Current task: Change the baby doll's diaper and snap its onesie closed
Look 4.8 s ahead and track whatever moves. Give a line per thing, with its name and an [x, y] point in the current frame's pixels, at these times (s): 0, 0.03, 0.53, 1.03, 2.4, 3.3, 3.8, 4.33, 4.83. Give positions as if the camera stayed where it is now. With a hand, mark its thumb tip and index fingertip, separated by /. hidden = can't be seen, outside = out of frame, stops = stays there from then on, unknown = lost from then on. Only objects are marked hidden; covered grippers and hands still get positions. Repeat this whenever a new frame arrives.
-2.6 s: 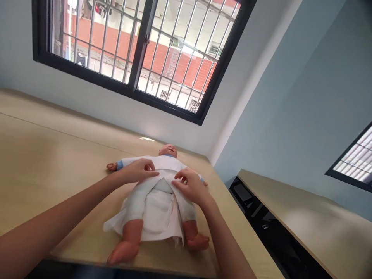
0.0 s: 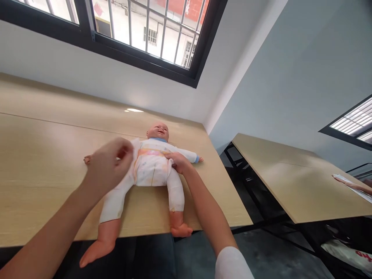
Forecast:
white disposable diaper: [151, 168] [152, 168] [150, 172] [148, 171] [147, 170] [148, 173] stops
left hand: [134, 151]/[134, 150] [142, 155]/[142, 155] [169, 161]/[160, 160] [169, 160]/[160, 158] [170, 158]/[169, 154] [177, 161]/[180, 159] [183, 160]/[179, 163] [178, 160]/[177, 164] [174, 164]/[172, 165]
right hand: [159, 157]/[160, 158] [159, 157]/[161, 158] [183, 156]/[182, 160] [176, 163]/[177, 162] [180, 162]/[182, 163] [180, 169]/[183, 170] [179, 169]/[182, 170] [181, 168]/[185, 169] [182, 168]/[186, 168]

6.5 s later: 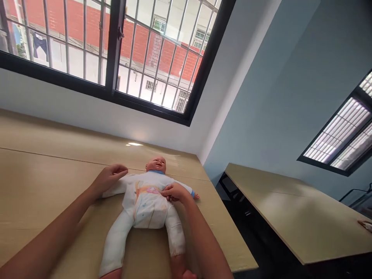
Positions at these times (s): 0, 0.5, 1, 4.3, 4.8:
white disposable diaper: [149, 206] [149, 204] [149, 209] [149, 214] [150, 198]
left hand: [130, 171]/[129, 171] [128, 184]/[123, 190] [126, 192]/[127, 190] unknown
right hand: [161, 194]/[165, 196] [154, 182]/[156, 180] [134, 192]/[141, 191] [137, 198]/[133, 197] [137, 202]/[136, 200]

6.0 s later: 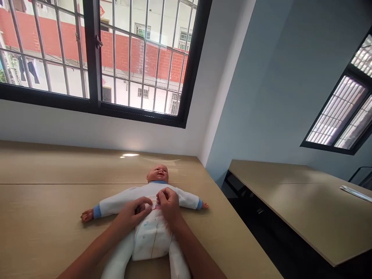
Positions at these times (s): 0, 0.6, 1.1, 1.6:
left hand: [153, 206]/[153, 207] [152, 212]/[161, 208] [152, 218]/[159, 208] [138, 220]/[150, 208]
right hand: [161, 190]/[159, 196] [165, 204]/[172, 207] [160, 209]/[166, 213] [176, 220]/[172, 211]

